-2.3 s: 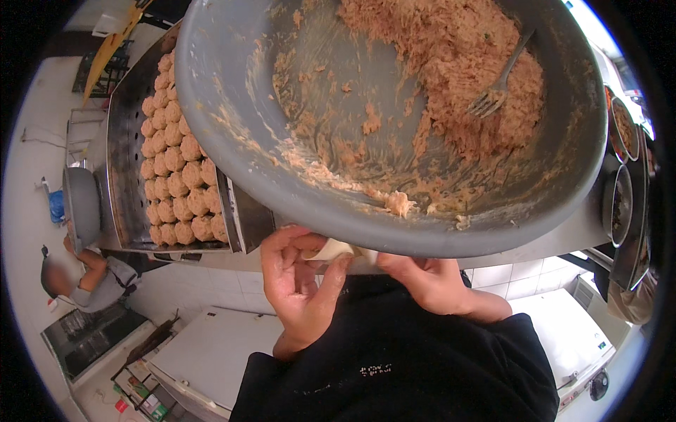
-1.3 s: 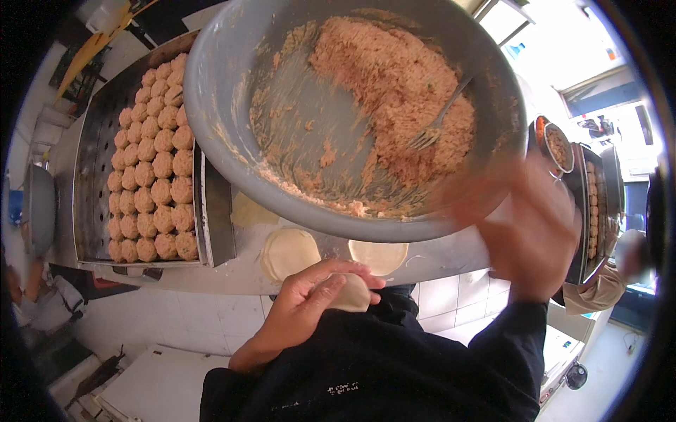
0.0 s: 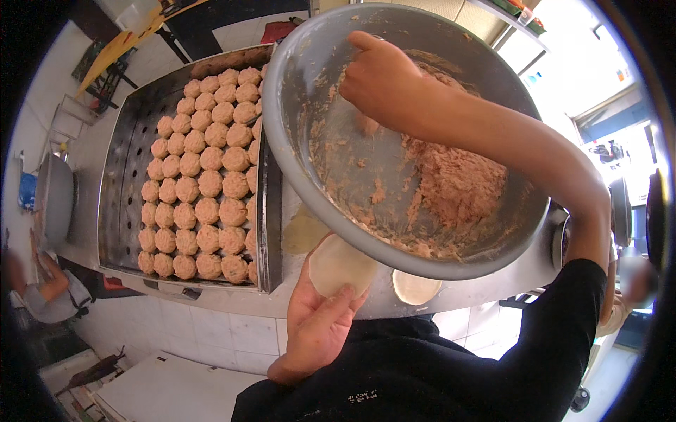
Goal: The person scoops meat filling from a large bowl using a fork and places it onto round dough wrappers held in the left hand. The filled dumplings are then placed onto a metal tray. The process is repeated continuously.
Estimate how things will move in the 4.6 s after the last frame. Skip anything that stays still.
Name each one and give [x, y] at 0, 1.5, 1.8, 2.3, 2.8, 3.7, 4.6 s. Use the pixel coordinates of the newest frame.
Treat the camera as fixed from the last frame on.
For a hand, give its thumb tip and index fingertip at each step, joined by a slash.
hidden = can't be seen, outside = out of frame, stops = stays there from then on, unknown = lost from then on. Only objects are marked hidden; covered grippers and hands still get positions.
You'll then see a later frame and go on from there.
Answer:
metal fork: hidden [374, 124] [443, 114] [412, 271] [399, 301] [395, 318] [386, 341]
round dough dumpling wrapper: [342, 266] [296, 270] [270, 244] [350, 279] [311, 277] [327, 291] [331, 337]
left hand: [347, 289]/[331, 237] [312, 285]/[294, 235] [290, 285]/[264, 197] [364, 320]/[348, 218] [337, 312]/[300, 221] [338, 325]/[325, 249] [381, 329]/[366, 301]
right hand: [368, 99]/[374, 97] [362, 113]/[373, 114] [449, 106]/[442, 112] [440, 279]/[416, 266] [450, 280]/[430, 275] [461, 290]/[439, 282] [425, 320]/[399, 319]

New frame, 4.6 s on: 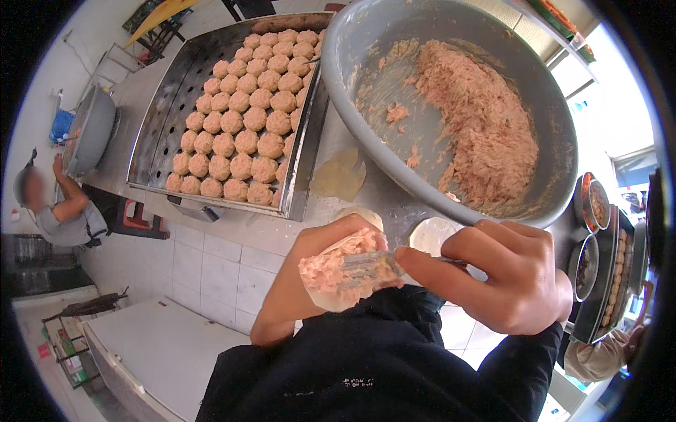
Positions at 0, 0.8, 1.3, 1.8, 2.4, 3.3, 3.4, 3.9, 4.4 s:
metal fork: [396, 264] [393, 227] [410, 234] [391, 240] [394, 244] [417, 230] [396, 244] [393, 234] [409, 238]
round dough dumpling wrapper: [338, 274] [325, 215] [327, 231] [334, 233] [339, 239] [354, 247] [350, 253] [352, 232] [338, 245]
left hand: [390, 279]/[382, 241] [373, 227]/[334, 185] [368, 228]/[348, 177] [378, 238]/[355, 202] [374, 219]/[356, 220] [400, 243]/[381, 234] [394, 245]/[379, 232] [384, 233]/[365, 223] [393, 246]/[367, 202]
right hand: [437, 270]/[412, 255] [432, 256]/[415, 227] [441, 260]/[430, 225] [432, 258]/[422, 240] [445, 261]/[423, 231] [464, 251]/[452, 226] [436, 255]/[418, 232] [436, 249]/[414, 224] [446, 259]/[435, 223]

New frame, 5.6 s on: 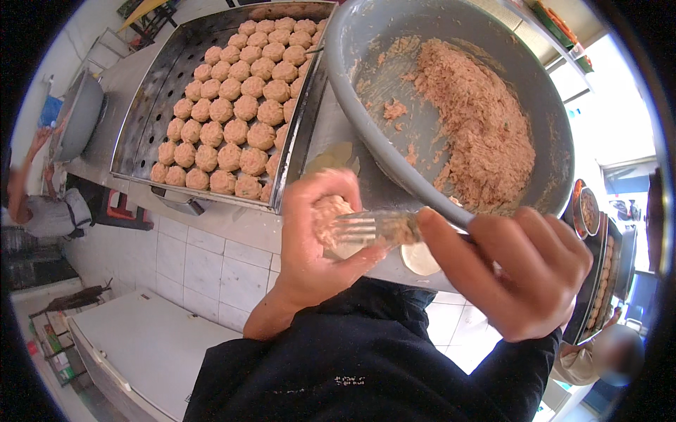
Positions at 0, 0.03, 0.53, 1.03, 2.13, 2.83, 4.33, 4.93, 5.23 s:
metal fork: [407, 227] [412, 231] [386, 242] [383, 236] [416, 222] [506, 157] hidden [514, 154] [514, 154]
round dough dumpling wrapper: [333, 222] [333, 216] [325, 255] [331, 240] [324, 211] [309, 226] [224, 41] [218, 35] hidden
round dough dumpling wrapper: hidden hidden hidden hidden hidden hidden [359, 229] [358, 216] [376, 234]
left hand: [386, 224]/[355, 202] [384, 220]/[349, 197] [378, 235]/[357, 226] [381, 226]/[358, 224] [381, 224]/[343, 198] [386, 242]/[344, 180] [360, 273]/[368, 252] [340, 233]/[323, 212] [367, 246]/[347, 216]
right hand: [439, 248]/[429, 222] [443, 245]/[437, 217] [420, 256]/[405, 236] [422, 243]/[404, 225] [441, 240]/[438, 210] [524, 157]/[505, 124] [241, 38]/[220, 41] [405, 298]/[390, 261] [391, 250]/[393, 233]

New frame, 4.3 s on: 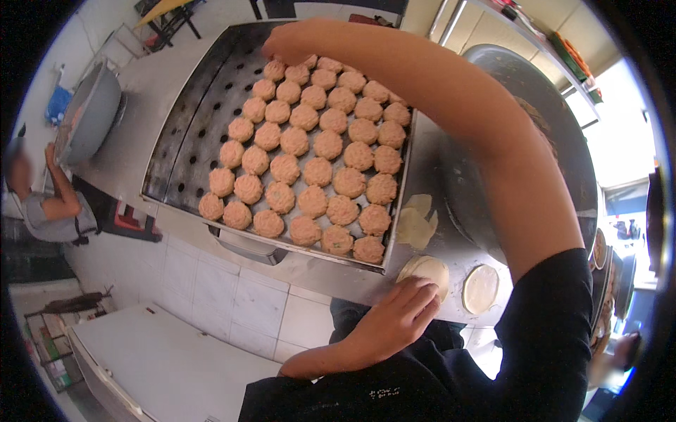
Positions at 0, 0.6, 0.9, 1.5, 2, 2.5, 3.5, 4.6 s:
round dough dumpling wrapper: [275, 57] [321, 58] hidden hidden hidden hidden hidden hidden
round dough dumpling wrapper: [425, 276] [440, 272] [448, 285] [447, 298] [440, 301] [433, 303] [433, 298] [409, 298]
left hand: [424, 317]/[433, 298] [423, 287]/[412, 269] [441, 296]/[430, 271] [427, 298]/[437, 288] [425, 292]/[413, 265] [440, 315]/[439, 291] [429, 296]/[425, 275] [404, 314]/[405, 293]
right hand: [294, 58]/[268, 56] [480, 340]/[476, 313] [457, 298]/[458, 282] [457, 305]/[463, 293] [449, 303]/[448, 290] [442, 314]/[441, 299] [449, 304]/[448, 289] [464, 310]/[461, 301]

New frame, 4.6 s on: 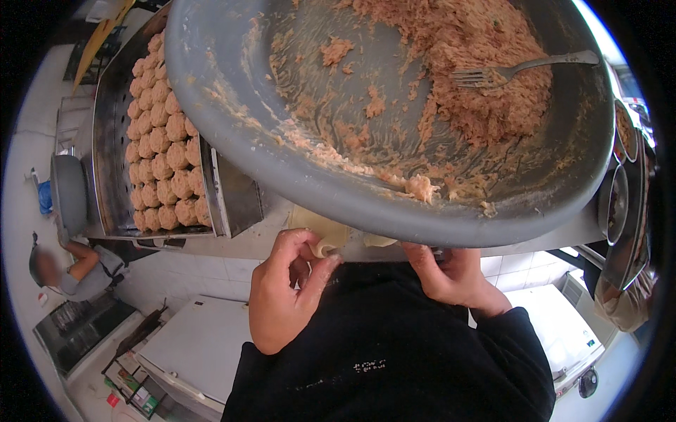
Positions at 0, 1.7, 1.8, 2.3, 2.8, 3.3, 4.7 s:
metal fork: [518, 69] outside hidden hidden hidden hidden hidden
round dough dumpling wrapper: [326, 243] [322, 217] [318, 215] [302, 188] [300, 189] [298, 209] [305, 231]
left hand: [328, 263]/[316, 239] [327, 249]/[327, 180] [321, 245]/[317, 172] [305, 215]/[292, 155] [302, 211]/[290, 154] [298, 226]/[288, 184] [314, 255]/[309, 197]
right hand: [409, 247]/[399, 235] outside outside outside outside outside outside

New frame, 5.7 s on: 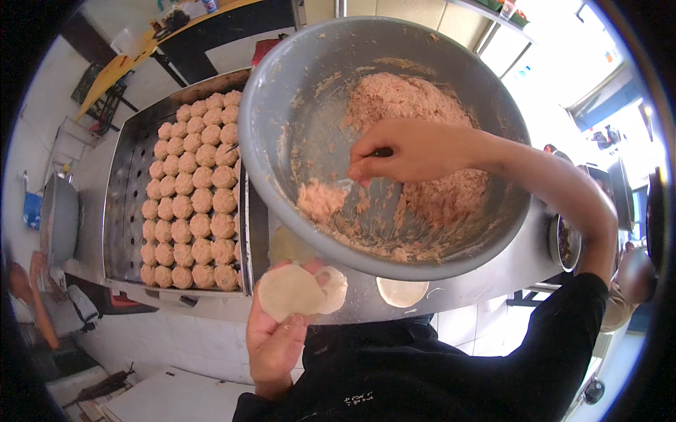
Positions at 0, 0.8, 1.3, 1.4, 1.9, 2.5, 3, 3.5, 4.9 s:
metal fork: [354, 177] [352, 298] [351, 290] [341, 305] [352, 313] [353, 322] [339, 327] [369, 303] [345, 303]
round dough dumpling wrapper: [290, 293] [302, 313] [279, 289] [300, 302] [317, 321] [293, 310] [276, 335] [288, 311] [309, 311]
left hand: [301, 314]/[284, 261] [319, 339]/[300, 266] [311, 316]/[271, 253] [323, 327]/[276, 256] [354, 319]/[324, 296] [331, 302]/[285, 268] [324, 302]/[291, 283] [328, 308]/[296, 285] [349, 295]/[325, 286]
right hand: [352, 170]/[366, 178] [395, 303]/[366, 298] [399, 303]/[373, 296] [397, 308]/[368, 300] [406, 310]/[376, 310] [389, 320]/[360, 310] [388, 335]/[368, 315] [399, 313]/[392, 288] [397, 307]/[367, 301]

